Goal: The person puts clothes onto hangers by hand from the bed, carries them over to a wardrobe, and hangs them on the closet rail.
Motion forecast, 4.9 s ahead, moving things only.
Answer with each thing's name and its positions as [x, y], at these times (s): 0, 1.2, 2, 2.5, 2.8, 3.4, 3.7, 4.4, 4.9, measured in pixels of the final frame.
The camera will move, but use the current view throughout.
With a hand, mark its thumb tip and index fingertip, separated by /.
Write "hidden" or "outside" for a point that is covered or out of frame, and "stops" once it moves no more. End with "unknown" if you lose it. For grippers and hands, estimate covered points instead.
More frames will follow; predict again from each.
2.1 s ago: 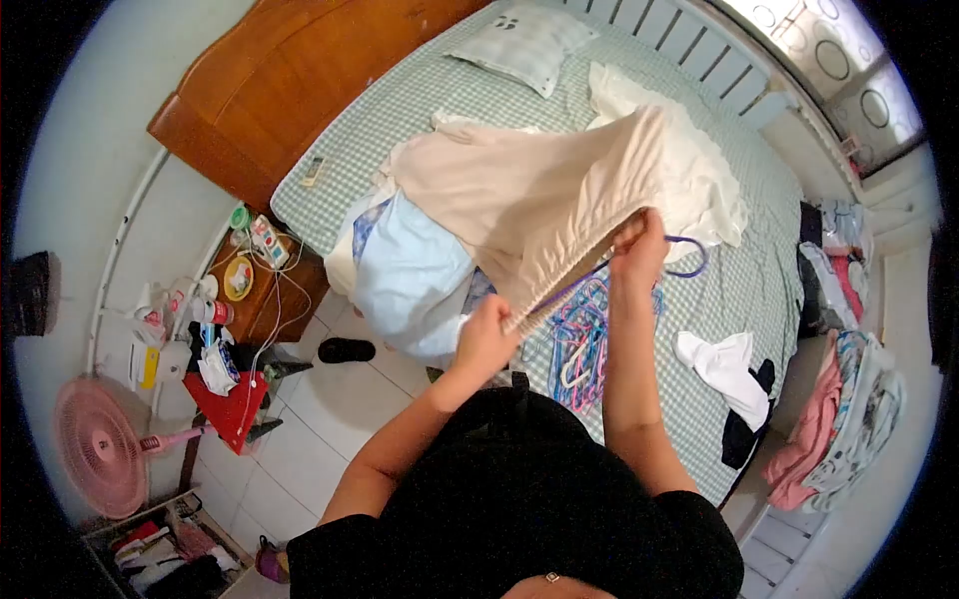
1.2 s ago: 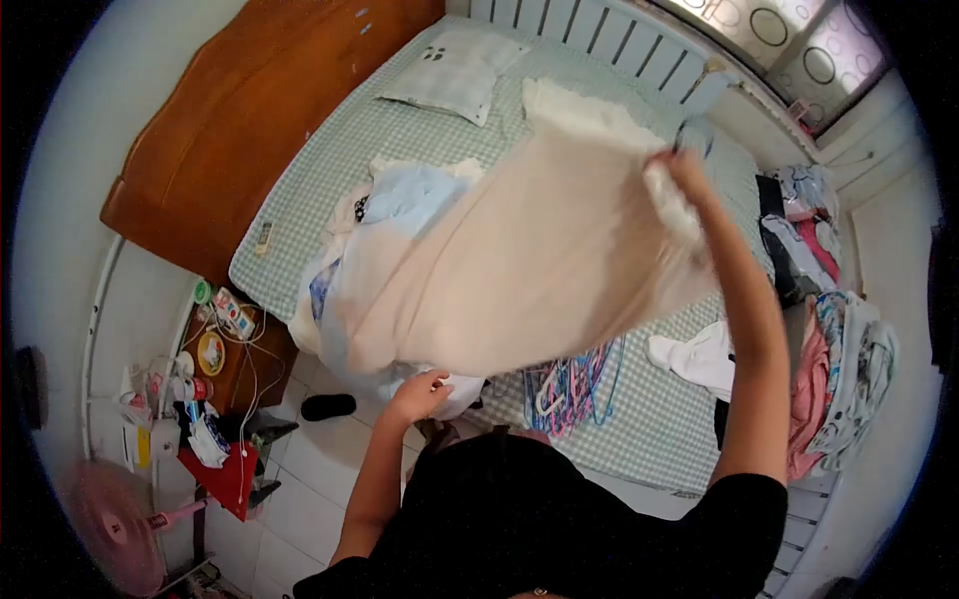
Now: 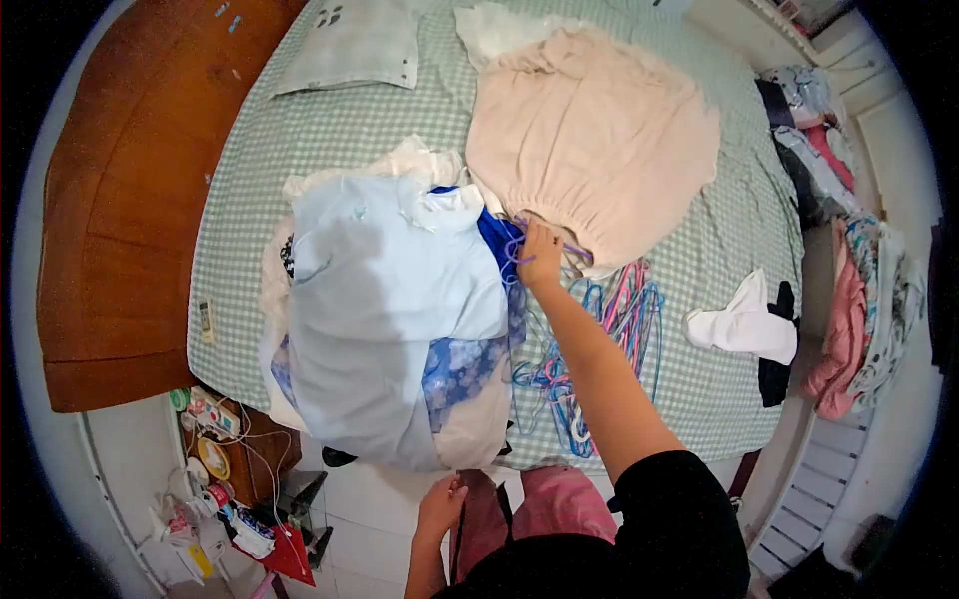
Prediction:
beige skirt: [592, 147] [633, 165] stops
light blue dress: [387, 299] [356, 373] [377, 420] [373, 466] [389, 509] hidden [97, 281] [347, 334] [368, 328]
left hand: [465, 491]/[457, 480] [368, 430]/[337, 416] [475, 449]/[484, 416] [313, 451]/[302, 432] [329, 521]/[339, 515] unknown
right hand: [528, 245]/[535, 220] [457, 524]/[448, 517] [450, 563]/[442, 557] [459, 592]/[463, 586] outside/[477, 578] unknown

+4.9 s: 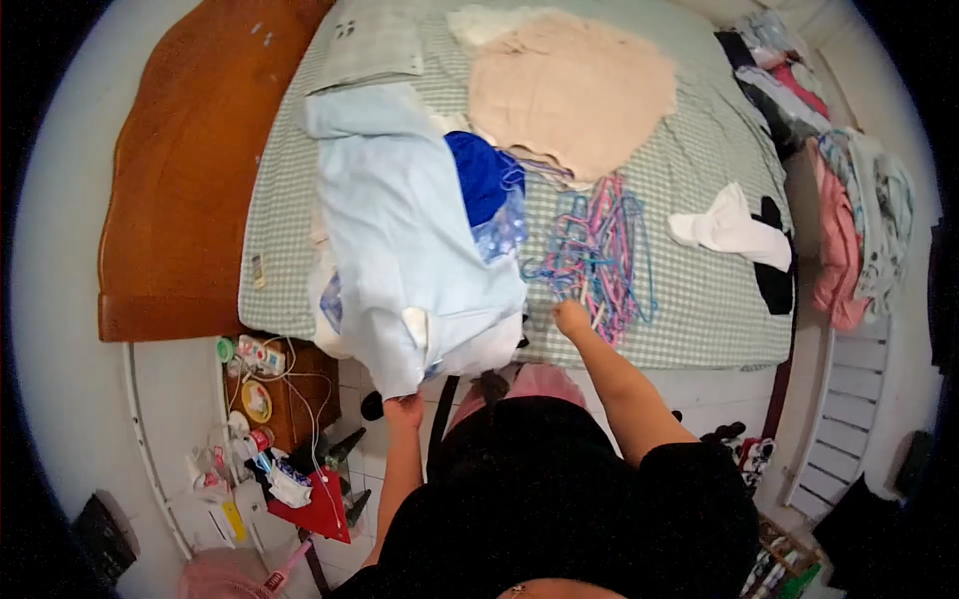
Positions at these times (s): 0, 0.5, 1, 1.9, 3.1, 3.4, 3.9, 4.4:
light blue dress: [402, 232] [412, 218] [416, 195] [362, 166] [427, 131] [436, 140] [450, 198] outside
blue hanger: hidden [645, 260] [664, 206] [496, 253] [533, 204] [530, 160] [548, 181] hidden
left hand: [391, 382]/[396, 372] [374, 358]/[376, 349] [373, 315]/[364, 304] [417, 203]/[398, 193] [456, 251]/[436, 238] [480, 253]/[458, 248] [499, 258]/[476, 237] [369, 73]/[306, 51]
right hand: [555, 311]/[555, 311] [612, 275]/[617, 271] [676, 226]/[685, 221] [501, 261]/[493, 252] [528, 123]/[546, 140] [525, 92]/[530, 104] [515, 189]/[524, 194] unknown

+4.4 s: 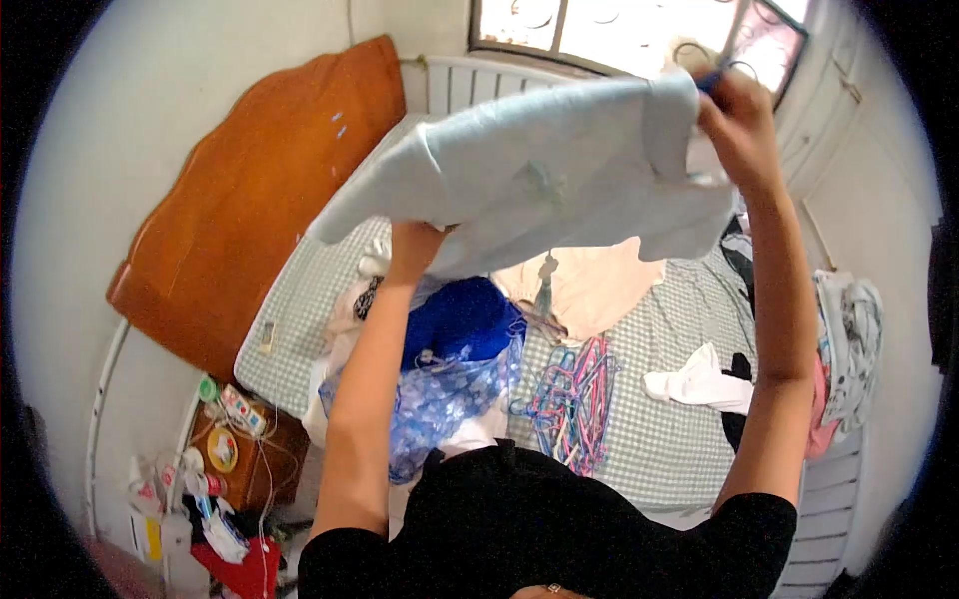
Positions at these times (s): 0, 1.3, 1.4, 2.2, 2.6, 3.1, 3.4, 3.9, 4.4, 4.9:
beige skirt: [587, 285] [587, 285] [587, 285] [587, 285] [573, 245] [561, 248] [224, 590] hidden hidden hidden
purple hanger: [539, 317] [539, 317] [539, 317] [539, 317] [541, 304] [489, 100] hidden hidden hidden hidden
white skirt on a hanger: [517, 184] [517, 184] [517, 184] [517, 184] [517, 184] [464, 176] [336, 260] [248, 563] outside outside
light blue dress: [547, 172] [473, 295] [478, 304] [476, 339] [428, 371] [346, 528] outside hidden hidden hidden
blue hanger: [710, 78] [494, 183] [489, 198] [418, 406] [338, 526] outside hidden hidden hidden hidden
left hand: [466, 218]/[428, 183] [394, 387]/[376, 382] [407, 376]/[381, 367] [363, 407]/[389, 415] [265, 564]/[303, 557] unknown
right hand: [680, 92]/[674, 93] [490, 212]/[491, 217] [475, 258]/[474, 257] [538, 328]/[540, 311] [551, 308]/[551, 302] [528, 114]/[534, 102] unknown

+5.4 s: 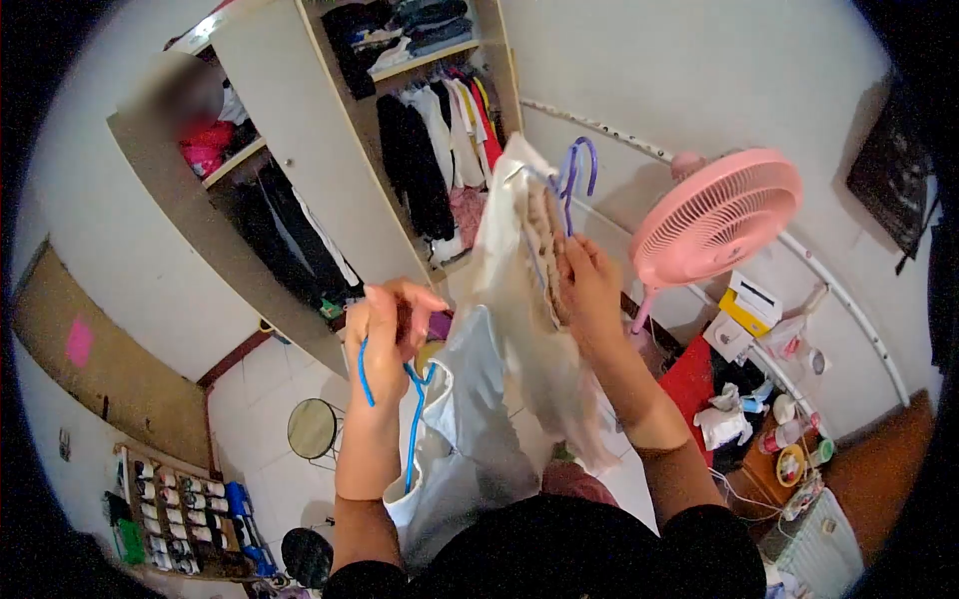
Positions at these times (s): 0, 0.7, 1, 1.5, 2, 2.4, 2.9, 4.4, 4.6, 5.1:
beige skirt: [554, 314] [529, 131] [493, 118] [424, 90] [423, 107] [423, 111] [414, 118] [414, 101] stops
purple hanger: [569, 202] [478, 117] [451, 119] [419, 105] [412, 118] [401, 92] [392, 98] hidden hidden hidden
white skirt on a hanger: [506, 285] [453, 149] [422, 122] [397, 92] [394, 104] [403, 104] [400, 116] [407, 109] stops
light blue dress: [465, 427] [465, 172] [452, 157] [410, 136] [414, 127] [414, 96] [415, 91] [418, 124] [418, 149] [434, 128]
blue hanger: [415, 397] [453, 164] [446, 142] [407, 124] [406, 121] [407, 99] [410, 93] [407, 104] [406, 142] [420, 87]
left hand: [368, 282]/[440, 307] [442, 125]/[461, 140] [445, 101]/[450, 102] [405, 96]/[419, 104] [405, 99]/[414, 104] [398, 91]/[398, 94] [406, 88]/[403, 94] [409, 96]/[407, 99] [407, 121]/[401, 124] [444, 172]/[454, 179]
right hand: [570, 241]/[555, 240] [456, 123]/[455, 123] [450, 136]/[442, 132] [456, 109]/[453, 94] [429, 141]/[429, 142] [407, 110]/[408, 112] [389, 102]/[391, 102] [410, 143]/[401, 135] [421, 134]/[419, 133] [433, 94]/[433, 97]

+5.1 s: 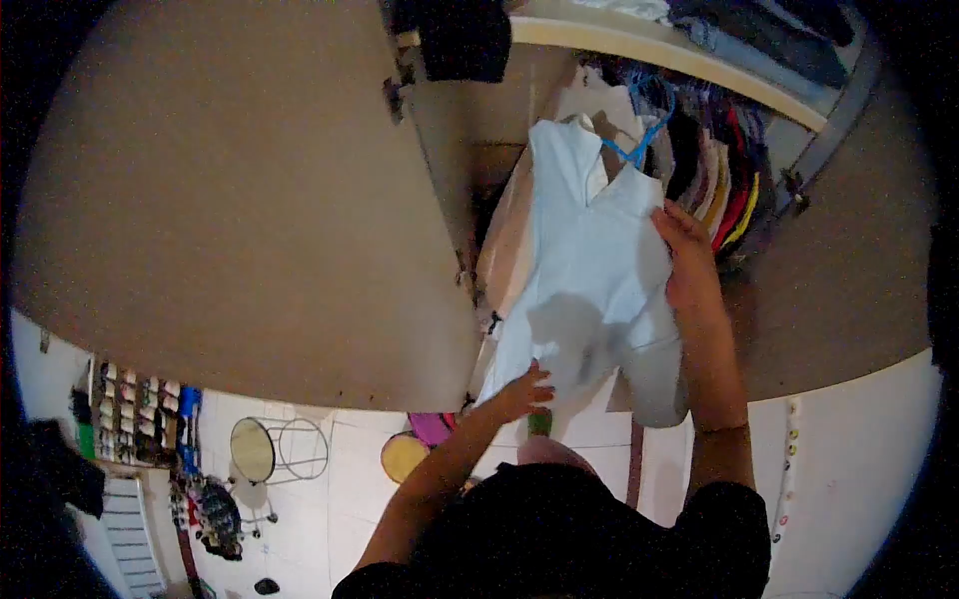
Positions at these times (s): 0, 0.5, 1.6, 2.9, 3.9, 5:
light blue dress: [592, 277] [650, 189] [601, 165] [603, 146] [615, 140] hidden
blue hanger: [637, 147] [765, 158] hidden hidden hidden hidden
right hand: [658, 216]/[652, 208] [782, 264]/[785, 235] [604, 106]/[608, 98] [617, 124]/[620, 112] [631, 158]/[634, 130] unknown

